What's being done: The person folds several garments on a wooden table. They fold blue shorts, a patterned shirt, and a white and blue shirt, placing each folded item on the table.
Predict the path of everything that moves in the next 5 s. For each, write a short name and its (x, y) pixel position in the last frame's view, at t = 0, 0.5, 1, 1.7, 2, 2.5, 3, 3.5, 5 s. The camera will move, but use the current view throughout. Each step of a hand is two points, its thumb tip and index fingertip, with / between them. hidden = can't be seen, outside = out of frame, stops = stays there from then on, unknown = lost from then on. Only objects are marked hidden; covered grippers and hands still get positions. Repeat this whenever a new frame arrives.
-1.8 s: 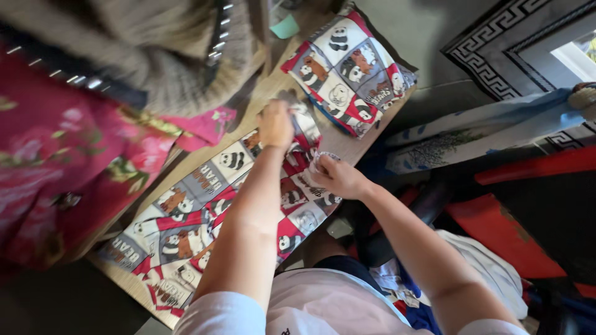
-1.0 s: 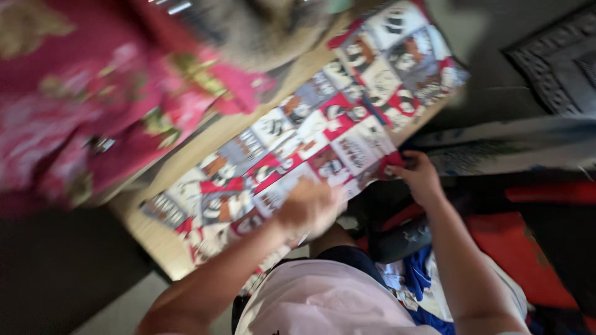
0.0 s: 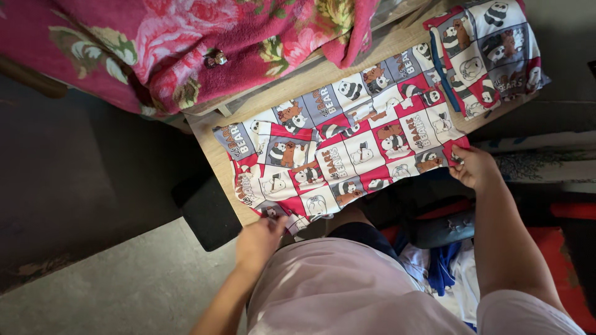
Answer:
bear-patterned shirt: (340, 149) (341, 145) (342, 150) (321, 131) (329, 123) (329, 115) (330, 109) (316, 131) (319, 142)
left hand: (279, 216)/(267, 226) (260, 223)/(252, 220) (264, 241)/(278, 234) (230, 166)/(223, 162) (256, 174)/(239, 178) (237, 143)/(231, 143) (255, 156)/(231, 136) (241, 165)/(219, 169) (279, 150)/(269, 122)
right hand: (455, 145)/(454, 146) (457, 145)/(458, 144) (460, 147)/(462, 146) (397, 96)/(406, 81) (292, 160)/(304, 154) (288, 129)/(293, 121) (284, 135)/(286, 118) (382, 101)/(404, 85) (343, 133)/(355, 113)

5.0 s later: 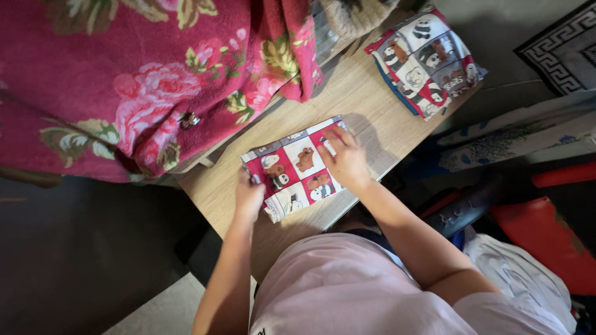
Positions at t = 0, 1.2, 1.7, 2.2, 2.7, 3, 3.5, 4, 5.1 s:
bear-patterned shirt: (298, 167) (357, 123) (332, 146) (414, 159) (543, 174) (546, 158) (493, 45) (441, 71) (458, 97)
folded bear-patterned shorts: (426, 61) (426, 61) (426, 61) (426, 61) (426, 61) (428, 65) outside outside (439, 46)
left hand: (265, 184)/(249, 162) (306, 128)/(324, 123) (314, 179)/(306, 166) (368, 126)/(363, 97) (429, 115)/(442, 92) (430, 75)/(430, 73) outside outside (459, 79)/(474, 69)
right hand: (317, 155)/(322, 134) (322, 176)/(319, 150) (351, 129)/(373, 116) (435, 157)/(424, 153) (580, 178)/(568, 174) (583, 157)/(571, 152) (534, 60)/(519, 53) (464, 77)/(466, 72) (441, 101)/(447, 95)

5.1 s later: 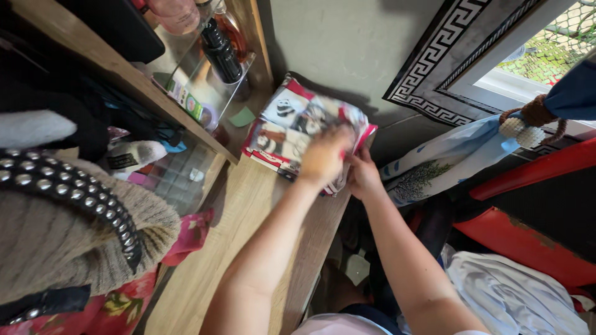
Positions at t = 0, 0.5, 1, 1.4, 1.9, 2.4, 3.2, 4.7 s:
folded bear-patterned shorts: (303, 126) (318, 132) stops
white shirt with blue sleeves: (517, 296) (517, 296) (517, 296) (517, 296) (544, 305) (547, 301) outside outside
left hand: (341, 145)/(349, 129) (314, 127)/(308, 104) (297, 159)/(280, 134) (390, 318)/(391, 285) outside/(380, 317) outside/(395, 326) outside/(250, 332) outside
right hand: (346, 154)/(352, 138) (320, 156)/(336, 130) (343, 176)/(359, 155) (425, 273)/(434, 260) (490, 333)/(500, 329) (558, 321)/(561, 319) outside outside

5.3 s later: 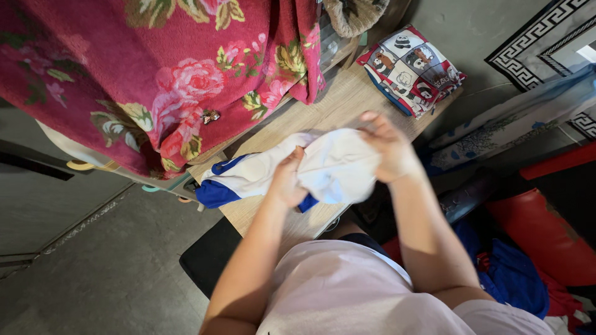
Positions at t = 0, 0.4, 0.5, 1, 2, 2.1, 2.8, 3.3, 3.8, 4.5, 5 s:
white shirt with blue sleeves: (298, 167) (282, 178) (309, 172) (409, 154) (326, 157) (325, 158) (327, 215) (314, 158) (357, 97) (304, 169) (308, 171)
left hand: (299, 150)/(313, 149) (337, 147)/(337, 136) (400, 202)/(396, 188) (296, 209)/(294, 184) (232, 124)/(236, 110) (231, 125)/(235, 110) (282, 218)/(298, 202) (171, 161)/(185, 158) (159, 86)/(133, 47) (312, 200)/(310, 196) (295, 202)/(297, 184)
right hand: (364, 135)/(365, 117) (383, 151)/(377, 148) (360, 161)/(356, 157) (385, 115)/(384, 108) (402, 117)/(395, 105) (401, 122)/(393, 111) (342, 209)/(336, 205) (510, 82)/(492, 84) outside (370, 171)/(365, 162) (358, 223)/(339, 207)

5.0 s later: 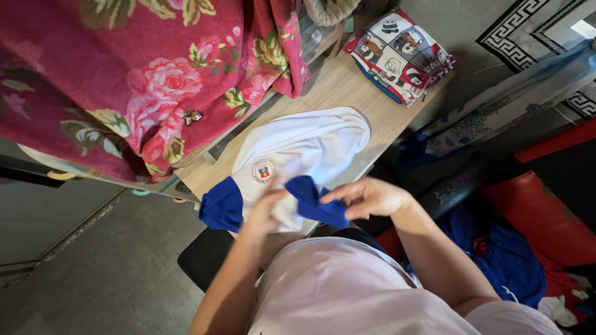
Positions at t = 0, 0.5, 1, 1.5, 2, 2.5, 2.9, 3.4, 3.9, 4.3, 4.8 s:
white shirt with blue sleeves: (293, 163) (264, 171) (297, 151) (279, 154) (289, 139) (336, 143) (301, 161) (272, 168) (280, 170) (292, 184) (279, 183)
left hand: (284, 194)/(286, 176) (218, 205)/(189, 195) (200, 188)/(199, 176) (157, 134)/(148, 118) (94, 124)/(90, 116) (76, 220)/(92, 187) (109, 162)/(119, 155) (275, 198)/(261, 173) (282, 202)/(266, 177) (283, 219)/(269, 197) (203, 184)/(185, 186)
right hand: (348, 212)/(328, 197) (317, 170)/(328, 180) (381, 124)/(377, 112) (428, 82)/(431, 61) (483, 66)/(475, 62) (555, 37)/(555, 28) (452, 9)/outside (343, 155)/(360, 151) (395, 159)/(397, 155) (385, 145)/(389, 147) (323, 109)/(336, 95)

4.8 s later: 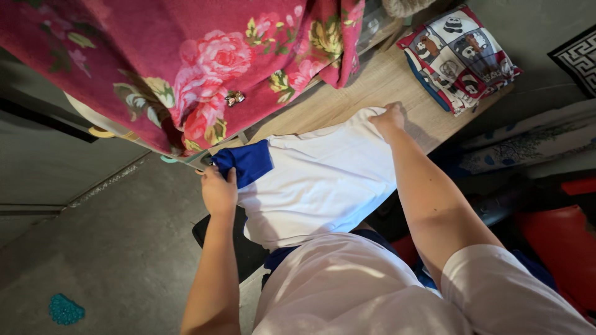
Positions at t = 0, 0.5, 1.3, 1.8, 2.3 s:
white shirt with blue sleeves: (307, 184) (322, 175) (318, 193) (318, 195) (326, 168)
left hand: (234, 170)/(216, 169) (223, 145)/(227, 148) (230, 181)/(222, 190) (233, 187)/(234, 176) (235, 164)/(216, 148)
right hand: (368, 118)/(385, 106) (407, 96)/(413, 84) (428, 149)/(433, 134) (410, 143)/(409, 125) (405, 102)/(409, 82)

